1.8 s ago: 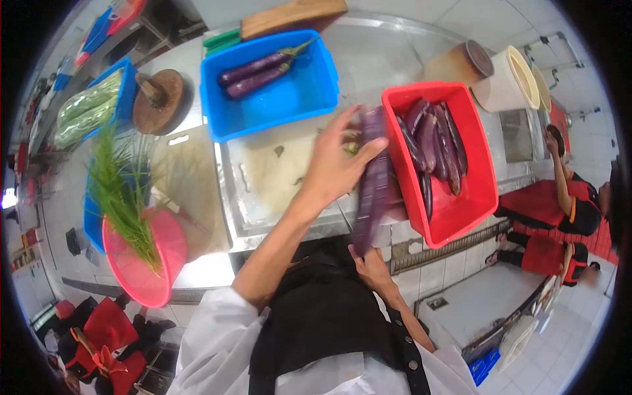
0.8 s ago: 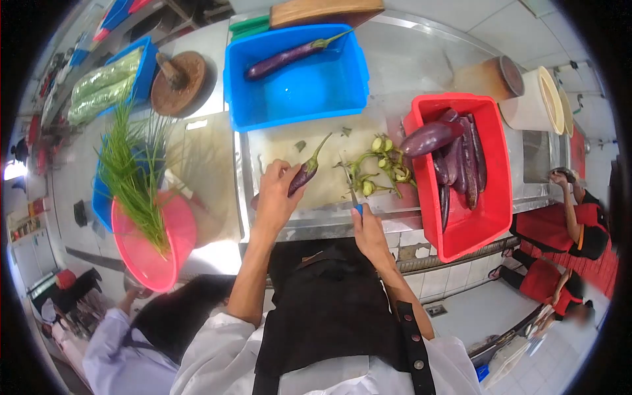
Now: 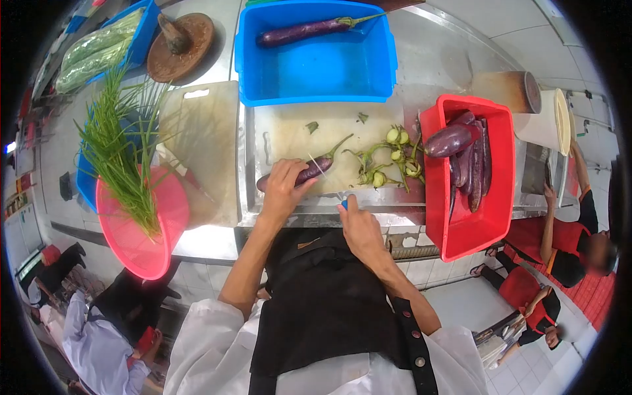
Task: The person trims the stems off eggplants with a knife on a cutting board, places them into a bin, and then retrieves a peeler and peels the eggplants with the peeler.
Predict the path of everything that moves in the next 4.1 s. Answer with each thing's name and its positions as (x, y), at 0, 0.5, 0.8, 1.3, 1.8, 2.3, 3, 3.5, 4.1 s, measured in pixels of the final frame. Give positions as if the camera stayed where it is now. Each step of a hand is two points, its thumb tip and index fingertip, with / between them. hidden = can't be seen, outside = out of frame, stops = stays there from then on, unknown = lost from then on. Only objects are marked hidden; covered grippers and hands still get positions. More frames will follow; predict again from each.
purple eggplant: (294, 174) (295, 178) (298, 179) (295, 175) (311, 157) (319, 158) (486, 201) stops
slender purple eggplant: (301, 32) (301, 32) (301, 32) (301, 32) (301, 32) (301, 32) (296, 37) (311, 142) (304, 170)
blue-handled knife: (338, 192) (343, 195) (343, 194) (338, 191) (344, 198) (390, 232) (388, 247) (361, 192) (341, 190)
left hand: (314, 181)/(306, 166) (315, 181)/(318, 161) (314, 181)/(319, 161) (316, 177)/(319, 161) (316, 176)/(311, 162) (330, 143)/(325, 133) (318, 43)/(320, 27) (327, 151)/(314, 121) (310, 180)/(302, 156)
right hand: (342, 206)/(354, 205) (343, 205)/(352, 205) (341, 206)/(351, 207) (338, 200)/(347, 202) (340, 212)/(349, 206) (376, 243)/(382, 232) (382, 252)/(389, 245) (361, 202)/(366, 203) (339, 201)/(351, 198)

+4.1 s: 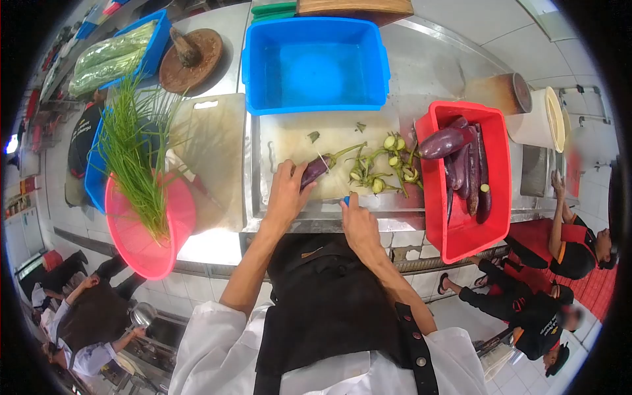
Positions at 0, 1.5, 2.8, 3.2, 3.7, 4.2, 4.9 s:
slender purple eggplant: (306, 176) (295, 171) (470, 206) stops
blue-handled knife: (342, 196) (353, 219) (459, 200) (450, 201) stops
bunch of green eggplant stems: (368, 173) (368, 173) (333, 154) (335, 155) (320, 151) (310, 55) (305, 154)
bunch of green eggplant caps: (400, 158) (400, 158) (400, 158) (391, 146) (355, 121) (333, 116) (333, 116)
left hand: (312, 186)/(305, 163) (304, 174)/(297, 144) (345, 175)/(343, 152) (341, 173)/(340, 152) (327, 165)/(326, 142) (319, 66)/(303, 34) (306, 100)/(310, 72)
right hand: (340, 206)/(352, 203) (350, 229)/(359, 226) (463, 220)/(474, 215) (382, 155)/(396, 139) (357, 130)/(366, 110) (395, 206)/(401, 193) (363, 139)/(363, 133)

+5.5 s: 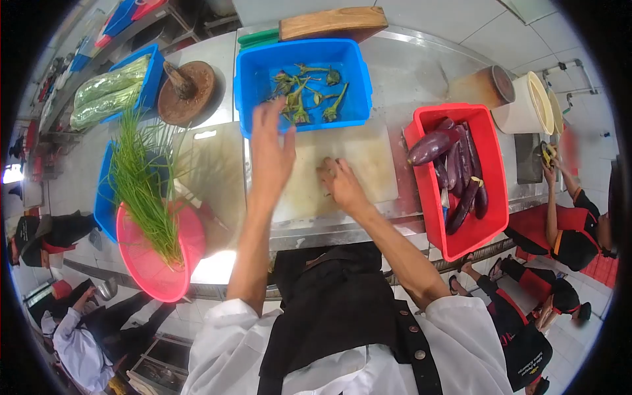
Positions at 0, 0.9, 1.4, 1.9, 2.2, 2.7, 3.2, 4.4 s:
blue-handled knife: (444, 201) (444, 201) (455, 211) (438, 206) (394, 194) hidden hidden hidden
blue plastic bin: (303, 85) (306, 160) (305, 159) (305, 159) (305, 159) hidden hidden hidden
left hand: (290, 126)/(287, 105) (302, 228)/(294, 239) (413, 149)/(397, 131) (406, 239)/(400, 230) (328, 306)/(322, 305) (329, 313)/(330, 312) outside outside
right hand: (328, 177)/(322, 172) (457, 208)/(468, 206) (452, 210)/(456, 210) (434, 223)/(440, 205) (383, 191)/(394, 168) (339, 284)/(333, 280) (282, 330)/(280, 324) outside

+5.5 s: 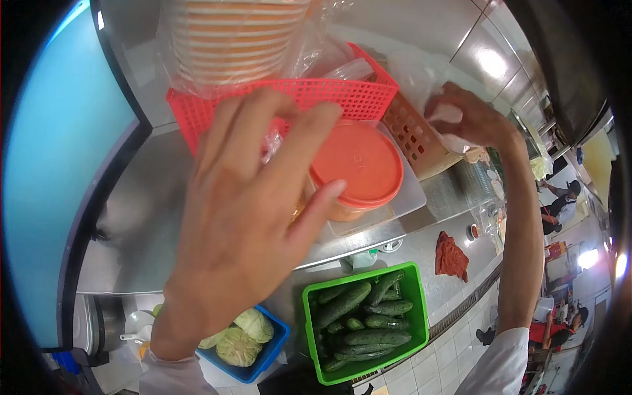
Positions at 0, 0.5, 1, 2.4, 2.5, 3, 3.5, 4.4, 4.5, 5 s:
beige perforated basket: (420, 133) (420, 133) (420, 133) (443, 138) (443, 134) (453, 152) (458, 166) (457, 167) (459, 169) (463, 178)
white plastic bag: (425, 84) (432, 85) (435, 80) (471, 92) (468, 82) (481, 105) (503, 144) (508, 146) (510, 144) (512, 155)
red peeler: hidden hidden hidden hidden hidden hidden (477, 121) (500, 103) (506, 84) (535, 87)
left hand: (315, 183)/(323, 113) (382, 250)/(404, 209) (406, 333)/(423, 314) (432, 323)/(448, 302) (451, 307)/(472, 281) (463, 234)/(489, 187) (472, 223)/(474, 173) (509, 214)/(517, 182) (517, 206)/(525, 169) (503, 179)/(491, 155)
right hand: (444, 128)/(433, 115) (435, 133)/(426, 118) (436, 139)/(431, 123) (437, 138)/(433, 110) (441, 129)/(433, 110) (470, 158)/(461, 137) (480, 113)/(488, 114) (533, 98)/(524, 103) (541, 94)/(523, 105) (566, 111)/(543, 109)

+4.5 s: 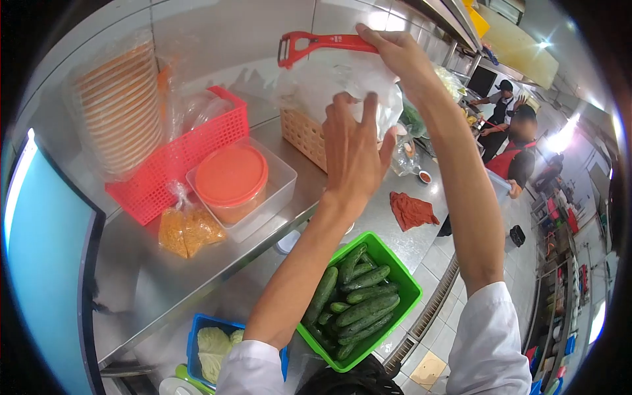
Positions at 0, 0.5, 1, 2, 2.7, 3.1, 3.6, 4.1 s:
beige perforated basket: (314, 136) (332, 140) (353, 152) (360, 150) hidden hidden hidden hidden
white plastic bag: (346, 89) (363, 94) (362, 109) (373, 113) hidden hidden hidden hidden
red peeler: (326, 43) (352, 27) (384, 22) (459, 394) outside outside outside hidden
left hand: (390, 132)/(375, 98) (369, 119)/(347, 107) (342, 111)/(325, 93) (338, 114)/(329, 47) unknown
right hand: (358, 28)/(357, 48) (392, 23)/(378, 38) (425, 29)/(409, 43) outside outside outside outside unknown

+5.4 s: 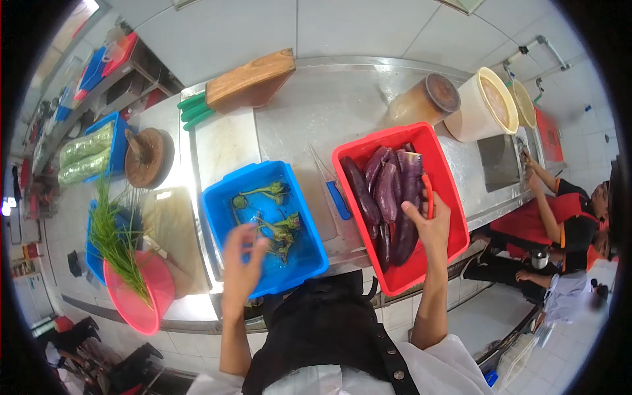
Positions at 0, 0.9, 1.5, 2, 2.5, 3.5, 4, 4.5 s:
large thick purple eggplant: (407, 207) (198, 287) (196, 258) (187, 244) (189, 273) (203, 241) (213, 253) (194, 233)
red peeler: (428, 196) (243, 208) (238, 245) (244, 257) (228, 218) (249, 247) (241, 222) (276, 285)
left hand: (263, 243)/(253, 225) (246, 235)/(261, 231) (208, 226)/(230, 218) (186, 225)/(208, 218) (218, 228)/(241, 225) (191, 218)/(210, 212) (206, 215)/(233, 217) (165, 221)/(185, 208)
right hand: (406, 204)/(417, 198) (260, 220)/(250, 198) (258, 255)/(241, 233) (264, 274)/(243, 255) (247, 236)/(232, 211) (275, 268)/(252, 247) (263, 236)/(248, 212) (296, 292)/(271, 277)

